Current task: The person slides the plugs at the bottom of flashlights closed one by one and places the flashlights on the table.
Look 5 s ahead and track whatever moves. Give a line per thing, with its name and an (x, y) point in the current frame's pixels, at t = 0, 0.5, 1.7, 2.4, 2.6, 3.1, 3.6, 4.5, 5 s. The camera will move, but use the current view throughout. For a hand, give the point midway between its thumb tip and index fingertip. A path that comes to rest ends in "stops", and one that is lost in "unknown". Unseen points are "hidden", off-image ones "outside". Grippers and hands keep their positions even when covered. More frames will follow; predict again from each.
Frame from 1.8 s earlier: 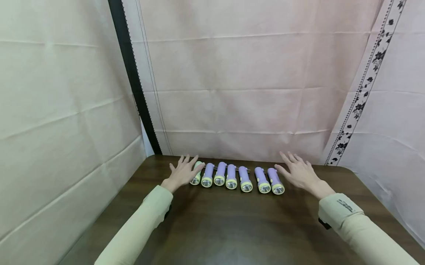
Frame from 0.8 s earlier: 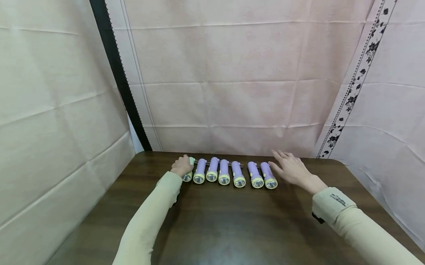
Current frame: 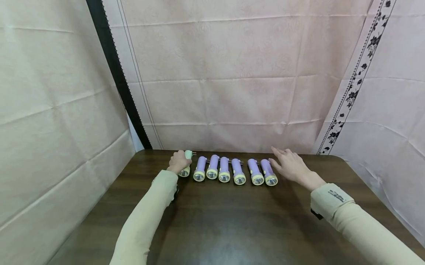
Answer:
green flashlight: (187, 163) (190, 155) (227, 155) (234, 161) (235, 162) (240, 167) (230, 170) (187, 189) (186, 190)
left hand: (186, 160) (189, 150) (226, 154) (235, 158) (236, 158) (242, 161) (231, 164) (190, 177) (191, 178)
right hand: (270, 153) (269, 150) (258, 151) (247, 157) (248, 157) (249, 157) (249, 156) (253, 162) (253, 162)

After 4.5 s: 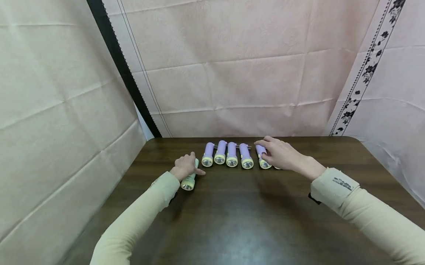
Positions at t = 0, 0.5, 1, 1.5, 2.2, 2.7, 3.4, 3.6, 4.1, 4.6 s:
purple flashlight with yellow rim: (208, 155) (208, 155) (208, 155) (208, 155) (208, 156) (203, 149) (205, 145) (208, 145) (218, 147) (229, 147)
left hand: (197, 164) (198, 166) (198, 158) (209, 150) (207, 148) (202, 144) (206, 141) (209, 141) (219, 142) (228, 144)
right hand: (257, 149) (257, 149) (262, 149) (266, 151) (271, 147) (277, 146) (275, 143) (275, 142) (272, 141) (268, 142)

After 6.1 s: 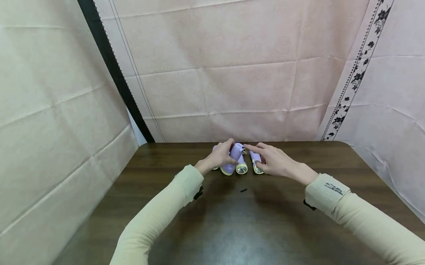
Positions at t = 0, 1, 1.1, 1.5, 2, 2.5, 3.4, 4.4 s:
purple flashlight with yellow rim: (232, 158) (234, 161) (236, 162) (231, 162) (209, 178) (200, 185) (198, 193) (198, 193)
left hand: (235, 156) (239, 158) (240, 159) (234, 157) (216, 167) (205, 175) (215, 161) (215, 151)

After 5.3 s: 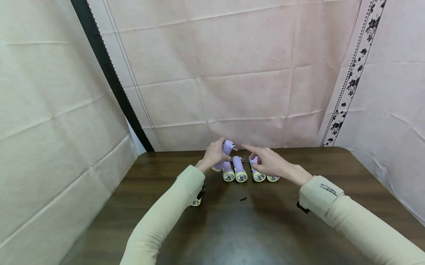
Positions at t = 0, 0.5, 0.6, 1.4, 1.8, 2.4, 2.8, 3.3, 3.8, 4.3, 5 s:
purple flashlight with yellow rim: (224, 154) (230, 154) (231, 153) (233, 158) (222, 166) (211, 186) (211, 191) stops
left hand: (226, 152) (234, 152) (235, 152) (237, 156) (229, 156) (219, 171) (217, 179) (217, 181) (216, 182) (221, 173) (225, 161)

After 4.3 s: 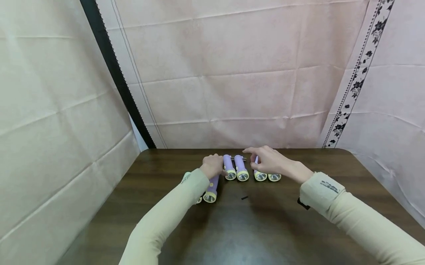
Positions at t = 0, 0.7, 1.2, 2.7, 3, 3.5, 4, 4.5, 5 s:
purple flashlight with yellow rim: (229, 167) (229, 167) (229, 168) (226, 158) (227, 158) (231, 159) stops
left hand: (223, 171) (227, 160) (227, 159) (227, 155) (227, 156) (233, 156) (235, 157) stops
right hand: (246, 158) (251, 160) (255, 162) (258, 156) (253, 157) (248, 160) (245, 161) stops

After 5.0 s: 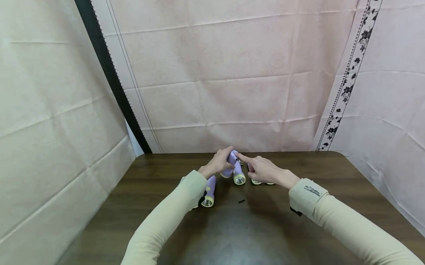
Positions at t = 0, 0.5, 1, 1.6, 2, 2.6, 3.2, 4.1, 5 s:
purple flashlight with yellow rim: (230, 163) (231, 164) (227, 164) (222, 185) (221, 192) stops
purple flashlight with yellow rim: (238, 173) (238, 173) (238, 173) (238, 173) (238, 173) (238, 173) (238, 173) (240, 166) (241, 156)
left hand: (233, 162) (236, 161) (232, 157) (228, 173) (226, 182) (227, 183) (239, 164) (242, 158) (243, 154)
right hand: (241, 163) (241, 161) (242, 156) (246, 157) (246, 157) (247, 158) (252, 157) (259, 159) (257, 159)

